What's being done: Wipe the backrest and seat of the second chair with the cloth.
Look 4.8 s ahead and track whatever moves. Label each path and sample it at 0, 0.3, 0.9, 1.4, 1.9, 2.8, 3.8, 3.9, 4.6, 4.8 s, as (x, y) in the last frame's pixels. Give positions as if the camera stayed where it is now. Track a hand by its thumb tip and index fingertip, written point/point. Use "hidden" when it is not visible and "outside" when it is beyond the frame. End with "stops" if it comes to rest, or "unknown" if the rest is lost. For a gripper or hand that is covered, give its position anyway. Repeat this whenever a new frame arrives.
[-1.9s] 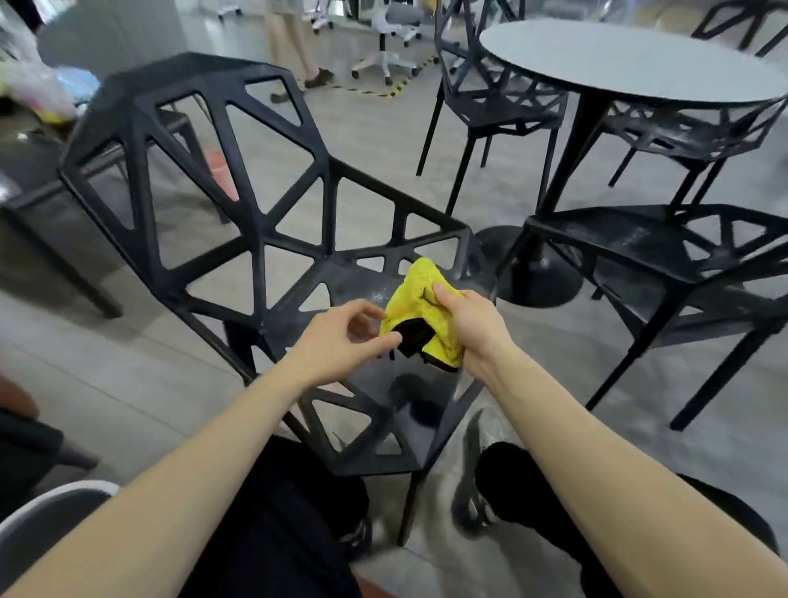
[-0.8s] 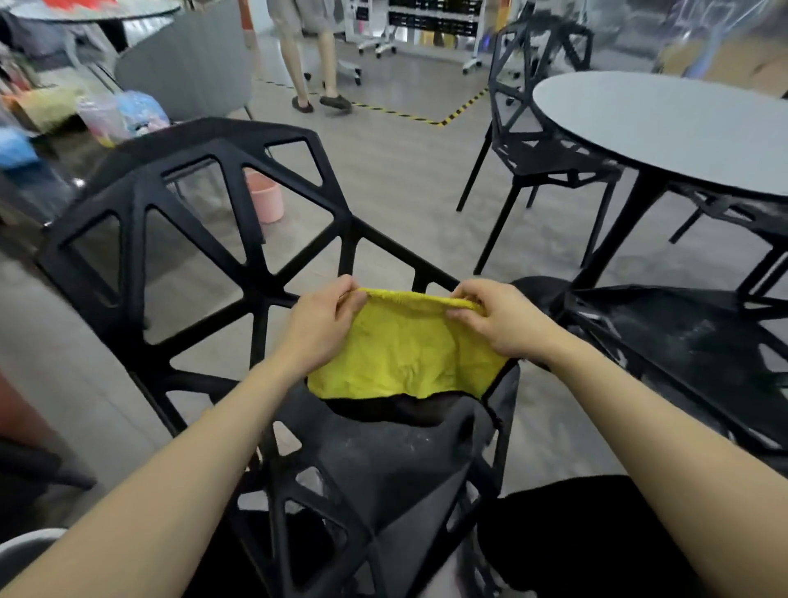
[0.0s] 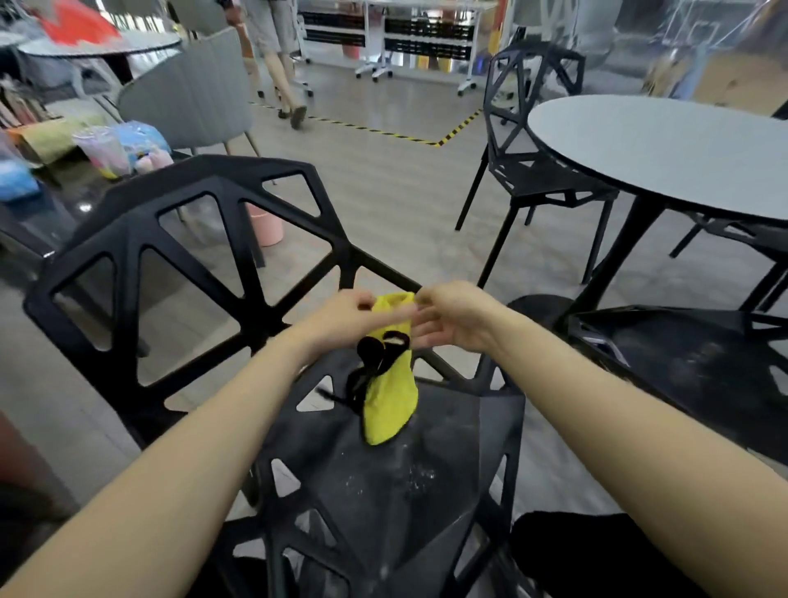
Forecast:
yellow cloth with black trim: (389, 370) (382, 355) (365, 266) (371, 289) (355, 277) (351, 271) (384, 286) (392, 287) (494, 385) (492, 357)
left hand: (416, 313)/(385, 327) (369, 327)/(378, 333) (320, 264)/(314, 292) (320, 262)/(316, 288) (307, 268)/(313, 288) (310, 264)/(315, 286) (308, 259)/(308, 278) (315, 257)/(314, 273) (436, 320)/(428, 325) (425, 320)/(423, 328)
right hand: (420, 308)/(404, 320) (389, 349)/(392, 289) (373, 265)/(375, 257) (379, 234)/(384, 241) (344, 254)/(358, 258) (352, 247)/(364, 252) (377, 273)/(394, 274) (387, 274)/(400, 275) (494, 363)/(513, 371) (494, 337)/(509, 351)

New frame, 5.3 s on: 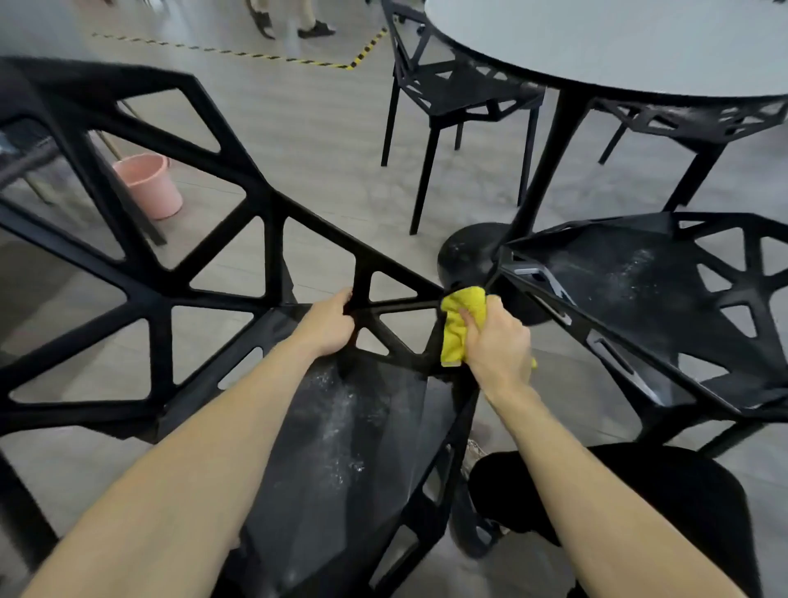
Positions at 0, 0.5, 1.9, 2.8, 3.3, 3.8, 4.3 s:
yellow cloth with black trim: (462, 325) (374, 309) (267, 310) (203, 340) (288, 329) (289, 309) (262, 334)
left hand: (340, 320)/(354, 289) (271, 334)/(288, 321) (145, 307)/(125, 326) (144, 305)/(126, 319) (143, 308)/(128, 320) (147, 318)/(124, 318) (129, 324)/(124, 304)
right hand: (467, 308)/(484, 313) (378, 333)/(357, 319) (272, 278)/(269, 268) (204, 324)/(187, 308) (283, 322)/(271, 316) (307, 328)/(283, 329) (261, 339)/(259, 327)

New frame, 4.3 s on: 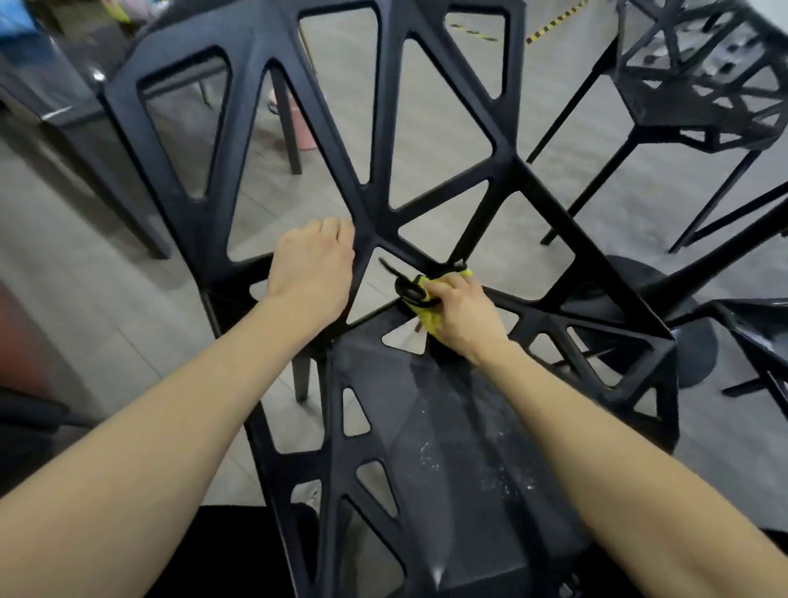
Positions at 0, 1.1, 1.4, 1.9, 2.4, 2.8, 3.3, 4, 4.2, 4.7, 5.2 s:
yellow cloth with black trim: (430, 303) (407, 291) (340, 335) (376, 370) (356, 345) (363, 357) (332, 406) (302, 470) (357, 467) (316, 394) (359, 492)
left hand: (338, 252)/(337, 230) (261, 336)/(295, 305) (264, 339)/(298, 311) (266, 334)/(299, 308) (263, 324)/(296, 303) (268, 318)/(280, 273) (249, 315)/(211, 271) (222, 319)/(209, 272) (221, 316)/(210, 269) (229, 312)/(210, 267) (241, 296)/(223, 260)
right hand: (428, 308)/(427, 295) (425, 283)/(403, 243) (364, 358)/(329, 336) (401, 385)/(362, 370) (367, 345)/(352, 328) (367, 358)/(354, 324) (344, 399)/(331, 371) (318, 459)/(298, 411) (366, 446)/(331, 405) (349, 422)/(311, 386) (395, 517)/(344, 505)

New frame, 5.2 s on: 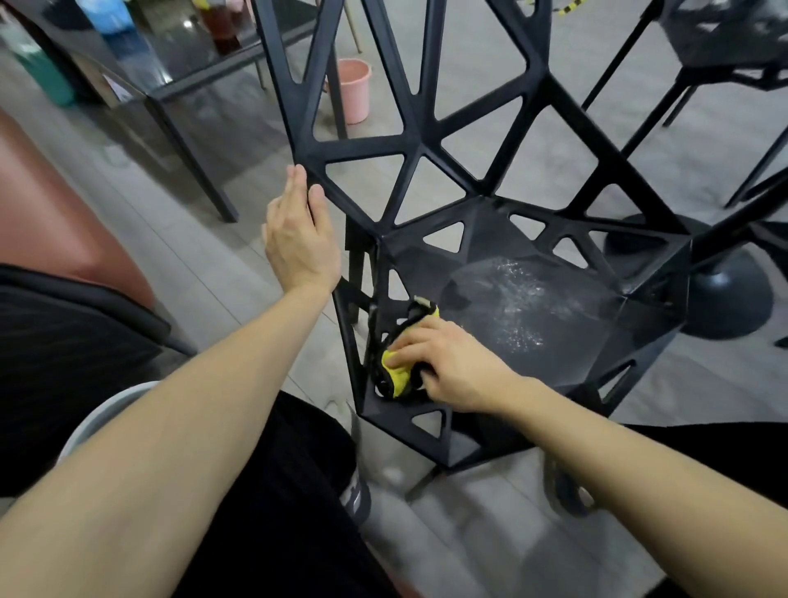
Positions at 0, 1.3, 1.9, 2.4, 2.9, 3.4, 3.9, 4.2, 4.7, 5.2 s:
yellow cloth with black trim: (403, 355) (397, 350) (470, 385) (394, 322) (392, 289) (396, 372) (436, 416) (517, 396) (521, 390) (591, 375)
left hand: (313, 189)/(298, 169) (318, 241)/(310, 206) (341, 233)/(310, 200) (348, 257)/(317, 222) (347, 258)/(318, 224) (348, 258)/(320, 224) (375, 280)/(346, 242) (461, 348)/(447, 353) (495, 397)/(492, 350) (568, 331)/(548, 318)
right hand: (431, 372)/(391, 367) (382, 316)/(382, 314) (478, 383)/(457, 350) (407, 320)/(393, 290) (406, 285)/(391, 248) (375, 367)/(375, 353) (434, 419)/(425, 397) (515, 394)/(547, 333) (544, 393)/(551, 372) (655, 305)/(638, 323)

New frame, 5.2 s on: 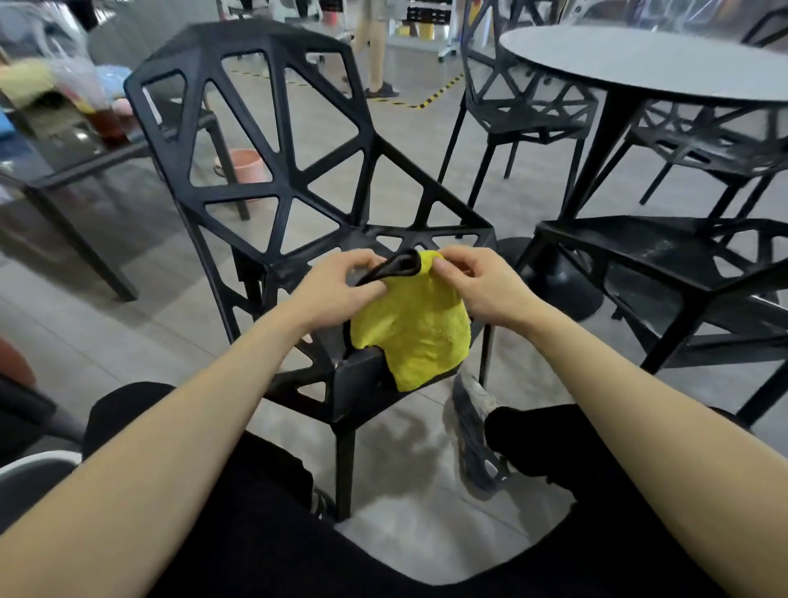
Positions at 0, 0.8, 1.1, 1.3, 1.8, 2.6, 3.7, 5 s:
yellow cloth with black trim: (412, 321) (380, 312) (428, 263) (444, 249) (423, 277) (397, 262) (334, 348) (437, 304)
left hand: (386, 289)/(378, 288) (330, 258)/(327, 258) (376, 229)/(370, 229) (377, 232)/(370, 239) (330, 246)/(326, 248) (288, 270)/(293, 268) (260, 276)/(234, 290) (290, 333)/(274, 339)
right hand: (432, 258)/(433, 277) (429, 302)/(442, 296) (470, 246)/(490, 236) (452, 256)/(456, 225) (411, 284)/(399, 267) (376, 264)/(381, 244) (311, 361)/(295, 337) (403, 309)/(410, 297)

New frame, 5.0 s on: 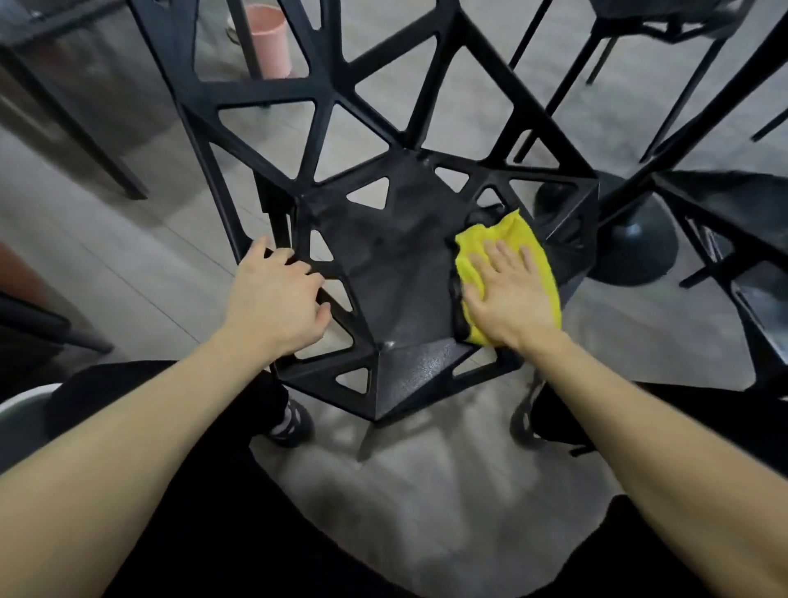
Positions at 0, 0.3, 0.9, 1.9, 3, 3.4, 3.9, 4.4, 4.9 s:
yellow cloth with black trim: (507, 279) (406, 349) (388, 275) (380, 295) (326, 218) (366, 264) (446, 295) (355, 326) (447, 282)
left hand: (327, 300)/(306, 299) (326, 301)/(305, 298) (315, 284)/(287, 289) (314, 271)/(289, 283) (289, 237)/(268, 250) (288, 239)/(274, 250) (290, 232)/(268, 255) (302, 307)/(305, 291) (302, 274)/(287, 256)
right hand: (465, 281)/(472, 260) (371, 358)/(372, 327) (348, 279)/(342, 251) (345, 311)/(332, 280) (304, 233)/(301, 208) (349, 272)/(340, 246) (431, 306)/(420, 283) (319, 341)/(329, 310) (408, 285)/(419, 258)

